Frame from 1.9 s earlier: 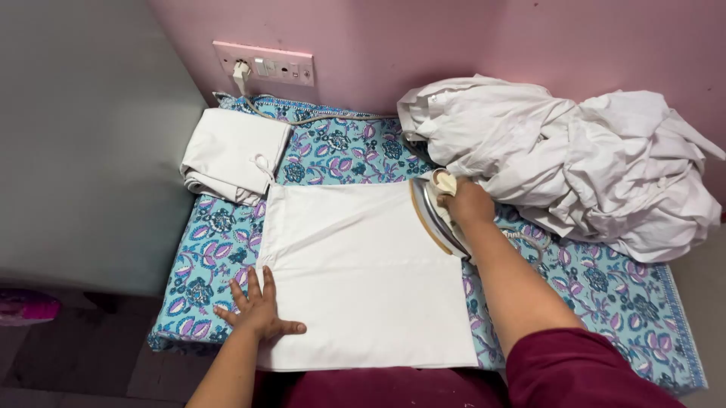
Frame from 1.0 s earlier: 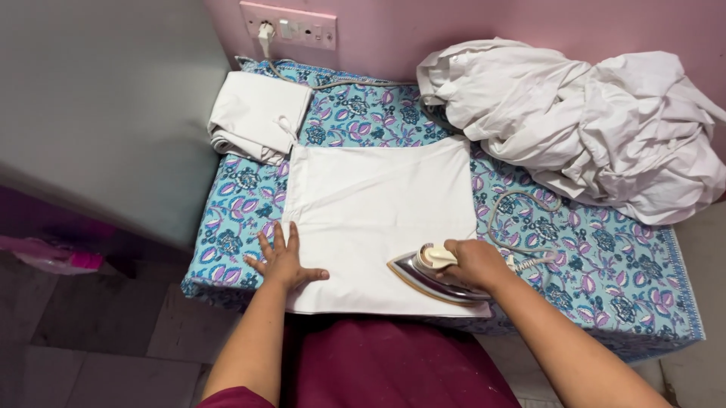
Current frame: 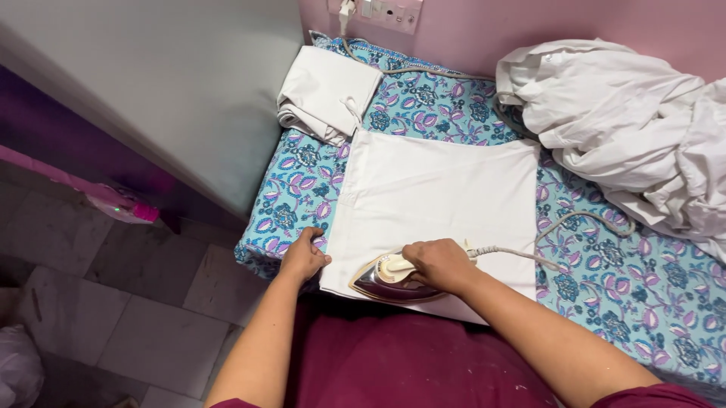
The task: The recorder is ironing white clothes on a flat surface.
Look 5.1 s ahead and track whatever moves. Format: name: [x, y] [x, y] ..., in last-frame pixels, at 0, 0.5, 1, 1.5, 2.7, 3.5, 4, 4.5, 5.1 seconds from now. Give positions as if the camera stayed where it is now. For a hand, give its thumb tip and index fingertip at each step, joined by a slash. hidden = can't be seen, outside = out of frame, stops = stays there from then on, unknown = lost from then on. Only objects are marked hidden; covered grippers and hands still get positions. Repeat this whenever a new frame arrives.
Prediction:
cream electric iron: [404, 278] [400, 239] [396, 234] [504, 277] [638, 298] stops
white drawstring garment: [436, 221] [436, 221] [436, 221] [436, 221] [443, 230] [446, 263] [449, 224] [450, 215] [447, 205]
left hand: [329, 261]/[319, 234] [331, 259]/[320, 229] [329, 246]/[320, 222] [337, 261]/[321, 222] [341, 256]/[314, 238] [336, 293]/[322, 276] [348, 152]/[359, 180] [380, 184]/[357, 170] [431, 231]/[425, 208]
right hand: [410, 275]/[418, 262] [395, 241]/[413, 224] [392, 228]/[409, 215] [503, 263]/[529, 262] [501, 347]/[508, 295] [553, 352]/[548, 346] [541, 216]/[543, 210] [536, 187]/[535, 186] [430, 253]/[441, 222]

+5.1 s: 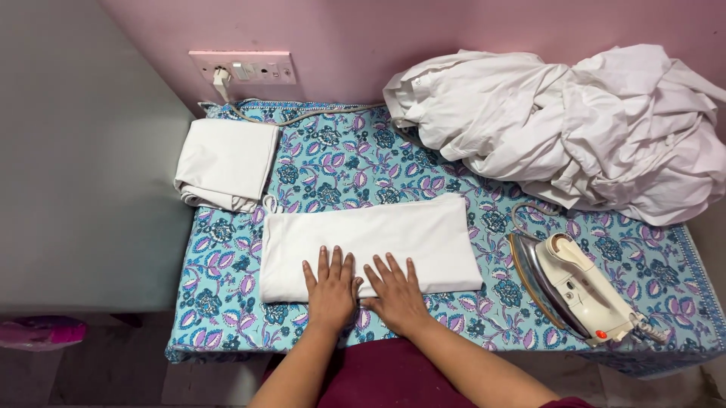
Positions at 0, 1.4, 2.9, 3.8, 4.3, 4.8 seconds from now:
left hand: [359, 277]/[349, 254] [368, 274]/[366, 252] [373, 262]/[367, 238] [346, 242]/[332, 218] [355, 278]/[335, 246] [317, 277]/[288, 254]
right hand: [362, 302]/[366, 265] [374, 261]/[370, 247] [424, 197]/[438, 180] [393, 239]/[398, 221] [401, 270]/[422, 233] [479, 283]/[495, 261]

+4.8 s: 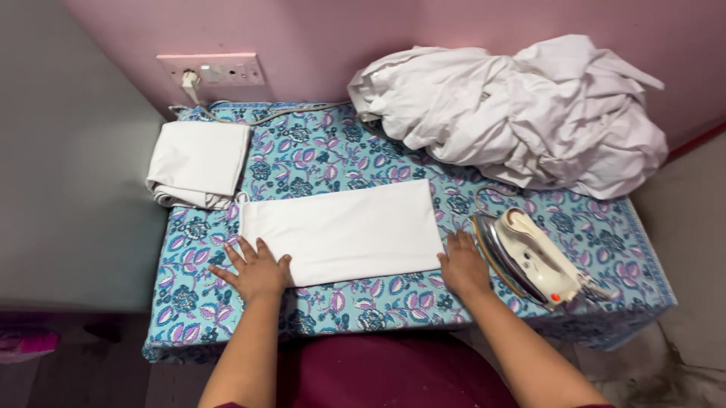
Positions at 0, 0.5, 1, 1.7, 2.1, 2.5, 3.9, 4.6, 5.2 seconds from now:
cream electric iron: [524, 257] [516, 255] [437, 257] [331, 249] [286, 244] [269, 236] [336, 241] [416, 237] [440, 239]
left hand: [288, 256]/[259, 237] [342, 304]/[328, 269] [331, 311]/[320, 275] [290, 311]/[271, 279] [290, 313]/[265, 281] [288, 318]/[264, 286] [289, 322]/[265, 292] [291, 324]/[268, 293] [294, 324]/[271, 294]
right hand: [439, 253]/[453, 233] [514, 244]/[530, 229] [443, 251]/[441, 237] [320, 249]/[323, 233] [275, 244]/[283, 225] [257, 236]/[266, 217] [319, 231]/[335, 220] [410, 219]/[430, 213] [436, 221]/[458, 217]

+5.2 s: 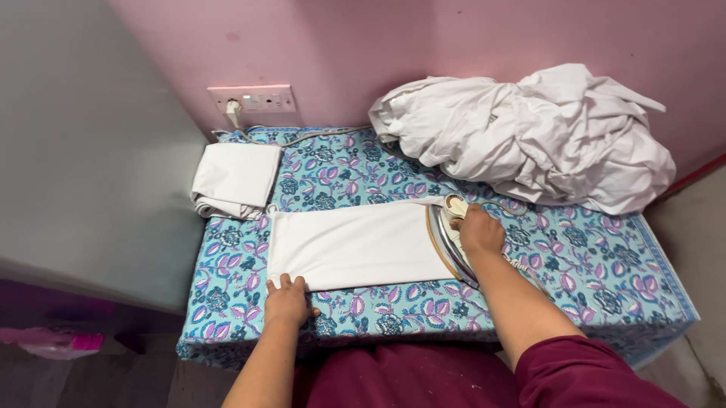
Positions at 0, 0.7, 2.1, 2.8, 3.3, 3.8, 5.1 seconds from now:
cream electric iron: [457, 239] [519, 246] [523, 253] [523, 253] [523, 253] [521, 253] [351, 297]
white drawstring garment: [365, 245] [365, 245] [403, 136] [363, 239] [367, 249] [373, 262] [373, 262]
left hand: [319, 314]/[298, 286] [357, 306]/[348, 275] [354, 134]/[345, 112] [281, 278]/[266, 279] [275, 290]/[275, 292] [277, 310]/[263, 293] [301, 314]/[278, 293]
right hand: [453, 221]/[473, 218] [507, 231]/[530, 217] [389, 316]/[390, 311] [439, 261]/[462, 244] [453, 256]/[458, 258] [487, 245]/[504, 232] [350, 293]/[356, 278]

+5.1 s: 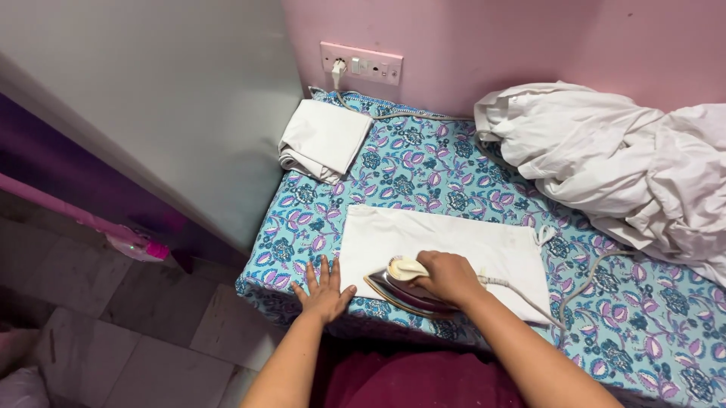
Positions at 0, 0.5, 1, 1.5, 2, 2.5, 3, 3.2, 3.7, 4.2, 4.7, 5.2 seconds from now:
cream electric iron: [414, 287] [387, 244] [389, 222] [413, 261] [461, 264] [502, 271] [547, 271] [557, 273] [564, 277] [583, 295] [528, 284] [536, 283]
white drawstring garment: [447, 249] [447, 249] [447, 249] [447, 249] [447, 249] [447, 249] [447, 249] [447, 249] [447, 249] [458, 265] [394, 258] [339, 258]
left hand: [355, 287]/[335, 260] [355, 287]/[335, 260] [356, 287]/[336, 260] [356, 287]/[336, 258] [355, 287]/[335, 260] [355, 289]/[336, 261] [358, 291]/[338, 264] [352, 292]/[333, 264] [358, 288]/[336, 260] [358, 260]/[354, 257] [286, 247]/[280, 241] [232, 248]/[230, 244]
right hand: [414, 283]/[425, 269] [382, 237]/[395, 227] [378, 211]/[395, 202] [410, 245]/[426, 239] [459, 249]/[477, 245] [505, 255]/[521, 256] [555, 251]/[575, 254] [561, 252]/[586, 254] [569, 256]/[595, 259] [590, 274]/[617, 276] [533, 266]/[555, 265] [534, 262]/[553, 258]

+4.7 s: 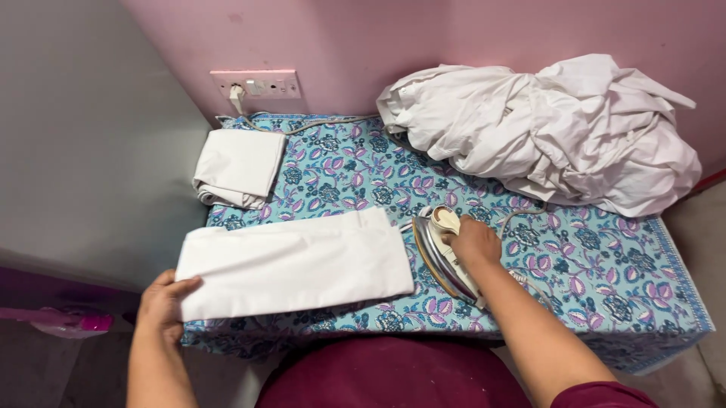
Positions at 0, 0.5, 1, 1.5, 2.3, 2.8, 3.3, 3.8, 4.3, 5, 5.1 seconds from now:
cream electric iron: [449, 255] [456, 252] [440, 240] [440, 225] stops
white drawstring garment: [297, 265] [241, 279] [262, 278] [257, 277] [248, 276] [242, 270] [289, 258] [288, 258] [300, 263] [298, 209] [286, 169]
left hand: [201, 280]/[195, 276] [139, 297]/[137, 292] [201, 261]/[200, 256] [159, 326]/[143, 310] [161, 319]/[161, 321] [135, 296]/[132, 293] [275, 268]/[269, 245] [293, 290]/[273, 268] [294, 294]/[271, 270] [262, 288]/[224, 263] [262, 287]/[224, 261]
right hand: [442, 238]/[463, 231] [443, 234]/[461, 225] [428, 222]/[446, 213] [357, 241]/[359, 226] [312, 240]/[304, 230] [258, 301]/[251, 277] [269, 282]/[262, 264] [287, 257]/[285, 238] [331, 245]/[345, 252] [304, 198]/[307, 191] [285, 168]/[290, 157]

